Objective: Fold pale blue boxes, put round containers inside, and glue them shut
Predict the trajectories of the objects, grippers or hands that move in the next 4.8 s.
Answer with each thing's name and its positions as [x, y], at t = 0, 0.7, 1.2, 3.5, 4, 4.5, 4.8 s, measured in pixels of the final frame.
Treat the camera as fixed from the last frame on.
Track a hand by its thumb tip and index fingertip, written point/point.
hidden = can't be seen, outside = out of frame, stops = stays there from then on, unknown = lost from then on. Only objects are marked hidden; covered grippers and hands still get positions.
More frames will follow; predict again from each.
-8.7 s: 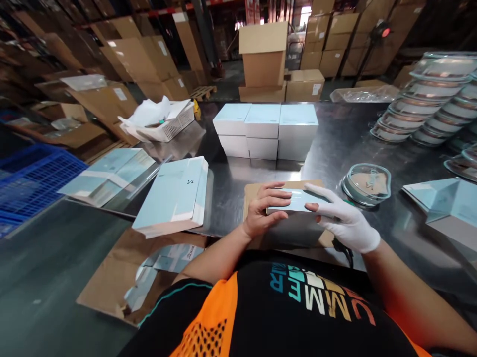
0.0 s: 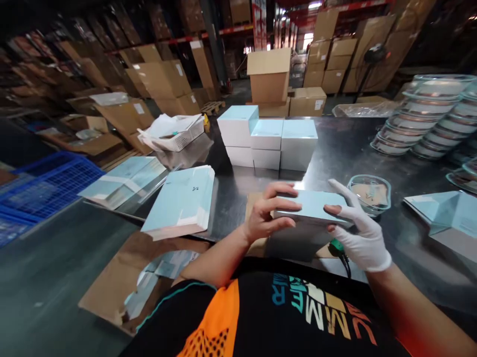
pale blue box: [309, 213] [307, 174] [296, 193] [306, 220] [301, 215] stops
green hot glue gun: [337, 246] [337, 246] [337, 246] [346, 217] [365, 207] [367, 221] [367, 221]
left hand: [296, 223]/[293, 207] [287, 193]/[272, 150] [274, 212]/[258, 190] [306, 213]/[295, 198] [297, 205]/[285, 194] [298, 212]/[290, 199] [292, 213]/[279, 195]
right hand: [325, 223]/[326, 208] [352, 200]/[355, 182] unknown

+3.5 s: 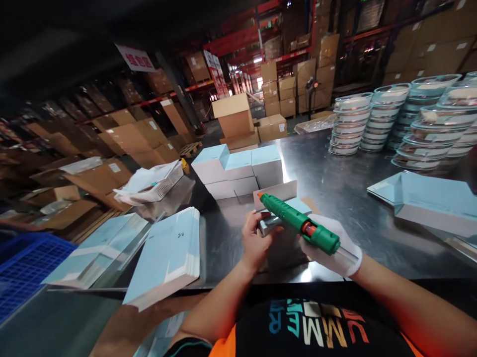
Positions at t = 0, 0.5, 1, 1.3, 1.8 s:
green hot glue gun: [300, 223] [324, 207] [321, 221] stops
left hand: [281, 227]/[270, 216] [271, 223]/[261, 215] [274, 228]/[268, 217] [269, 231]/[256, 217] [273, 236]/[274, 227]
right hand: [300, 233]/[302, 239] [317, 210]/[313, 222] [298, 208]/[290, 199] [292, 229]/[291, 208] [295, 230]/[283, 224]

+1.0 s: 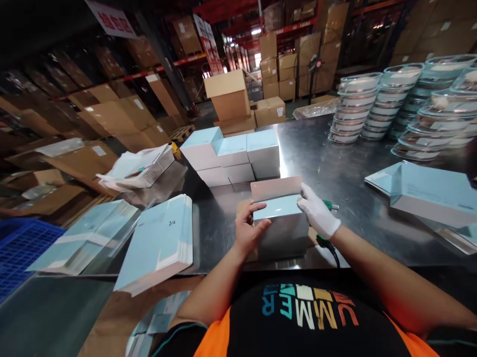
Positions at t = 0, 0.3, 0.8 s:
left hand: [270, 219]/[264, 207] [265, 221]/[251, 206] [269, 226]/[270, 217]
right hand: [296, 198]/[288, 188] [288, 219]/[288, 198] [292, 220]/[280, 214]

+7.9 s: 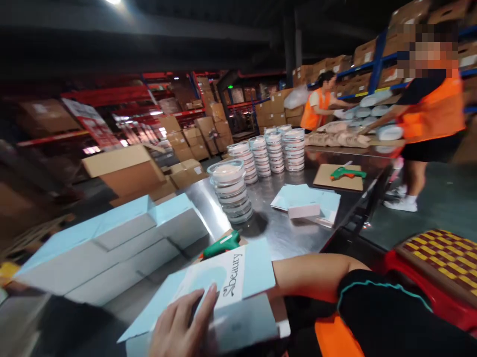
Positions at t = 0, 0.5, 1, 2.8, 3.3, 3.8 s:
pale blue box: hidden [190, 278] [176, 295] [186, 292] [181, 295] [201, 287]
green hot glue gun: [222, 246] hidden hidden hidden [225, 231] [235, 272]

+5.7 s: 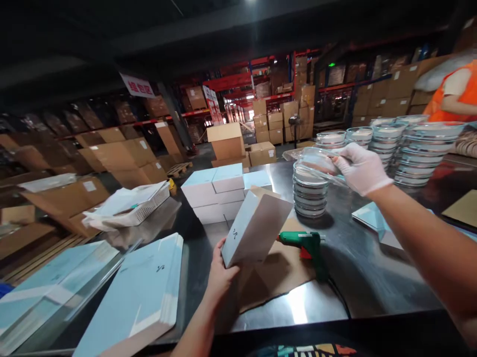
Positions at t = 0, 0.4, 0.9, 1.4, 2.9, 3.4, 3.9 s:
pale blue box: [255, 228] [274, 249] [278, 274] [270, 257] [270, 260] [272, 257] [264, 256]
green hot glue gun: [306, 245] [306, 245] [306, 245] [306, 245] [312, 250] [316, 233] [313, 249]
round clear lidded container: [320, 165] [320, 223] [315, 267] [268, 247] hidden hidden hidden
left hand: [241, 263]/[227, 238] [264, 275]/[247, 252] [276, 292]/[259, 262] [265, 278]/[249, 251] [262, 254]/[254, 243] [265, 258]/[255, 246] [251, 253]/[246, 242]
right hand: [333, 159]/[334, 162] [322, 206]/[331, 210] [291, 234]/[288, 225] [293, 261]/[286, 227] [305, 260]/[301, 253] [302, 243]/[306, 245] [313, 228]/[315, 233]

